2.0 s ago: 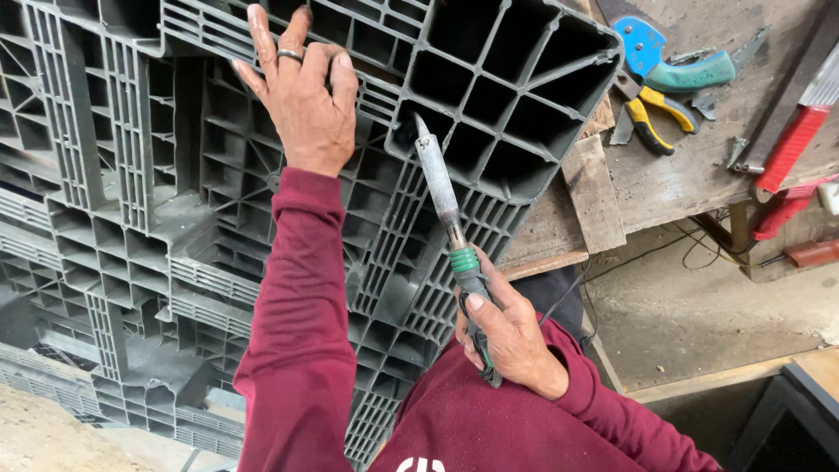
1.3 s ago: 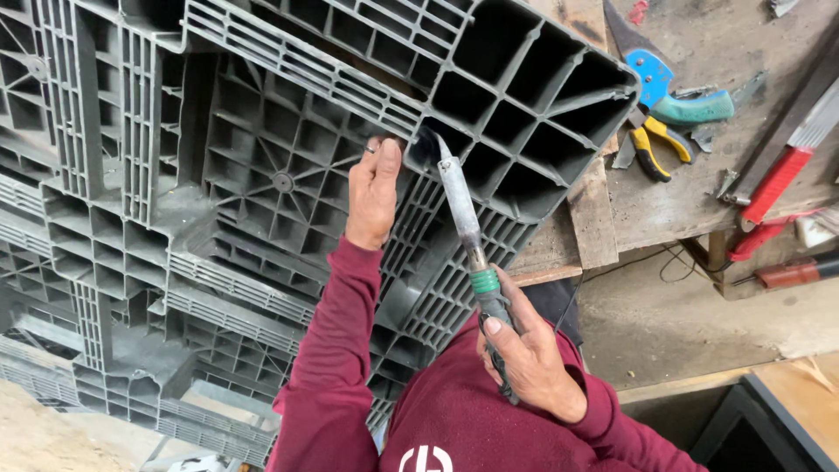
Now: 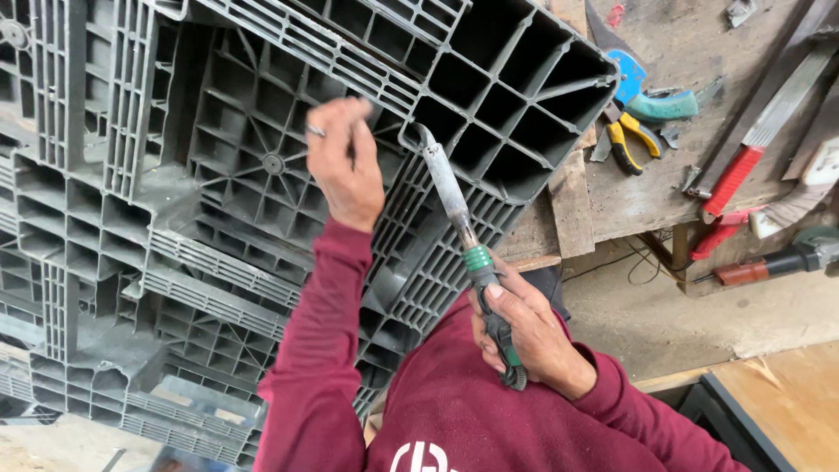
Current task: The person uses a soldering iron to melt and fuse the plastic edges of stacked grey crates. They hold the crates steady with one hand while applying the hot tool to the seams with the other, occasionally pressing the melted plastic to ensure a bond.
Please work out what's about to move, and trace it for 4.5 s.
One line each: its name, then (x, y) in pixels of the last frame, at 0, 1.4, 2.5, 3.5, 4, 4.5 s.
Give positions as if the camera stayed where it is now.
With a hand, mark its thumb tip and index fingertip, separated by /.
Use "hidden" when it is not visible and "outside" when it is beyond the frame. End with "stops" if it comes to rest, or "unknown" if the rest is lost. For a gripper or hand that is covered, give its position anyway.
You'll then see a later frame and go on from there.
soldering iron with green and black handle: (469, 240) (468, 223) (465, 222) (471, 219) stops
left hand: (361, 122)/(365, 104) outside/(376, 34) outside/(377, 38) outside/(379, 23) unknown
right hand: (492, 290)/(478, 245) (491, 251)/(470, 252) (487, 245)/(461, 236) (495, 243)/(484, 259) (499, 239)/(484, 250) (496, 239)/(477, 243)

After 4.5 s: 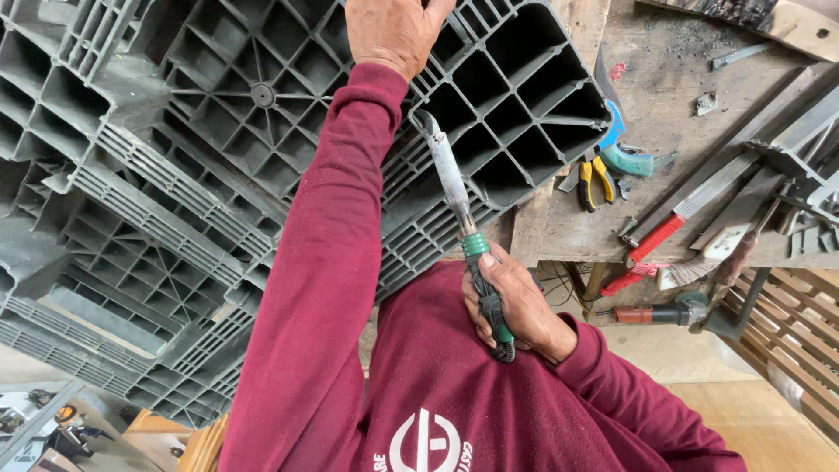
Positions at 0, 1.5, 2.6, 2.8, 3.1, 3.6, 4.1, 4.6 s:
soldering iron with green and black handle: (468, 227) (479, 225) (491, 220) (504, 212) (517, 204) (520, 202) (525, 193) (515, 188)
left hand: outside/(412, 10) (396, 0)/outside (402, 130)/(398, 126) (404, 134)/(402, 129) (402, 137)/(407, 131) (403, 138)/(409, 130) (398, 136)/(402, 130) (388, 140)/(390, 132)
right hand: (486, 253)/(462, 250) (499, 256)/(478, 246) (518, 252)/(493, 229) (533, 240)/(509, 226) (548, 229)/(527, 229) (548, 225)/(527, 218) (546, 228)/(536, 190) (550, 233)/(536, 172)

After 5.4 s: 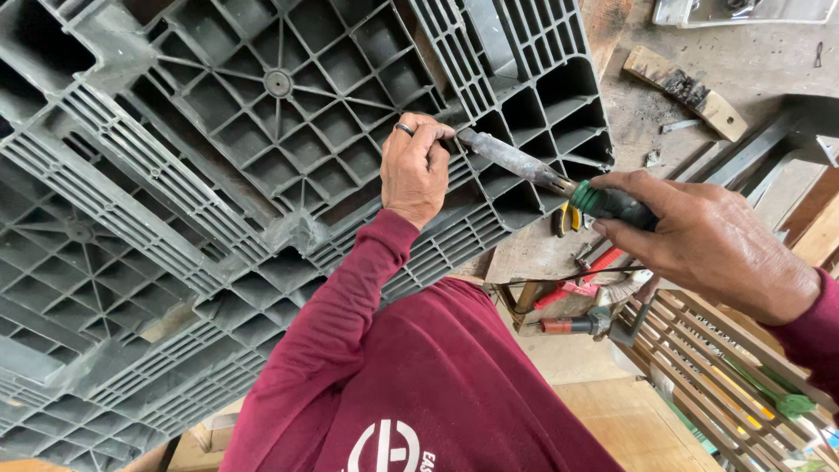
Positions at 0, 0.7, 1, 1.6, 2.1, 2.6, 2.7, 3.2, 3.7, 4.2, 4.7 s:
soldering iron with green and black handle: (561, 185) (563, 184) (559, 183) (567, 186) (566, 182) (563, 176) (555, 176) (552, 177) (555, 174) (568, 201) (548, 228)
left hand: (435, 143)/(446, 135) (433, 144)/(445, 135) (433, 143)/(444, 135) (433, 143)/(444, 134) (435, 142)/(445, 131) (428, 145)/(437, 131) (428, 146)/(438, 131) (427, 143)/(437, 132) (425, 141)/(435, 130) (419, 140)/(431, 124) (419, 166)/(415, 148)
right hand: (598, 233)/(596, 180) (596, 229)/(602, 181) (596, 228)/(600, 186) (603, 235)/(611, 190) (597, 230)/(604, 196) (598, 222)/(613, 195) (596, 225)/(610, 201) (583, 227)/(598, 198) (594, 218)/(606, 199) (604, 248)/(613, 220) (573, 267)/(560, 253)

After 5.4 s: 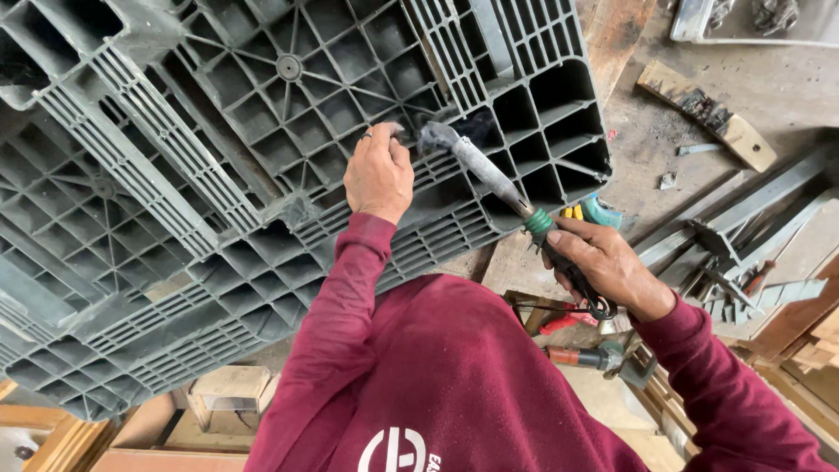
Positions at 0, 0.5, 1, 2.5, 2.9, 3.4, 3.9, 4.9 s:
soldering iron with green and black handle: (524, 208) (531, 207) (535, 197) (515, 242) (408, 219) (357, 197) (376, 202) (305, 139)
left hand: (396, 139)/(395, 129) (399, 142)/(400, 131) (397, 135)/(398, 127) (378, 149)/(381, 132) (416, 270)/(417, 242) (364, 241)/(350, 217) (370, 239)/(344, 204) (296, 191)/(288, 159)
right hand: (555, 232)/(544, 252) (563, 230)/(554, 251) (565, 223)/(555, 245) (519, 304)/(541, 252) (419, 260)/(428, 229) (502, 178)/(508, 152) (554, 63)/(584, 27) (566, 9)/(570, 52)

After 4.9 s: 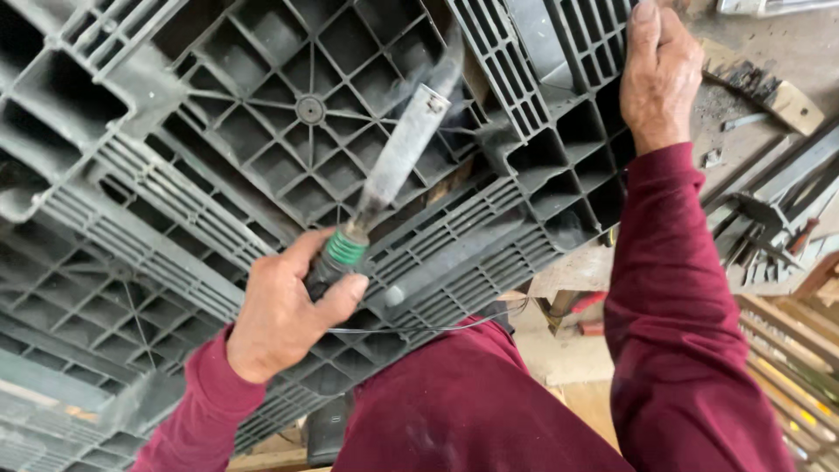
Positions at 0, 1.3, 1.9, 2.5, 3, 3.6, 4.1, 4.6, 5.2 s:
soldering iron with green and black handle: (361, 223) (392, 233) (398, 237) (395, 224) (394, 221) stops
large grey plastic pallet crate: (296, 142) (302, 166) (306, 156) (304, 146) (301, 147) (300, 157) (304, 149) (304, 158) (304, 156)
left hand: (362, 289)/(344, 247) (362, 268)/(372, 266) (361, 248)/(387, 278) (358, 229)/(389, 265) (358, 220)/(384, 266) (358, 224)/(368, 270) (358, 234)/(376, 272) (355, 229)/(361, 274) (355, 224)/(360, 269)
right hand: (647, 11)/(645, 57) (654, 47)/(669, 103) (656, 43)/(666, 101) (654, 38)/(660, 92) (653, 36)/(658, 90) (648, 51)/(658, 107) (648, 31)/(657, 90) (646, 37)/(656, 94) (647, 38)/(655, 95)

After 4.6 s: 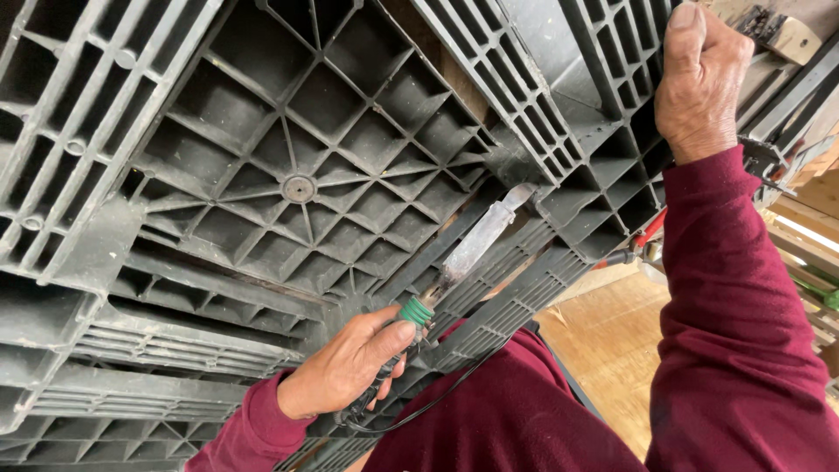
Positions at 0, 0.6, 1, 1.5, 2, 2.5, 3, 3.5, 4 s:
soldering iron with green and black handle: (433, 294) (431, 290) (430, 299) (424, 296) (429, 296) (448, 291) (453, 301) (454, 304) (448, 290)
large grey plastic pallet crate: (290, 203) (289, 201) (285, 195) (282, 191) (279, 185) (283, 180) (292, 178) (288, 176) (295, 173)
left hand: (407, 324)/(414, 348) (406, 318)/(412, 344) (407, 326)/(424, 348) (399, 326)/(417, 346) (408, 325)/(423, 344) (429, 331)/(445, 342) (437, 339)/(458, 349) (443, 344)/(457, 355) (446, 353)/(414, 342)
right hand: (691, 18)/(690, 75) (691, 18)/(689, 75) (694, 9)/(698, 73) (694, 6)/(700, 72) (684, 7)/(682, 65) (595, 128)/(594, 82) (593, 124)/(582, 85) (597, 122)/(586, 81) (598, 113)/(590, 75)

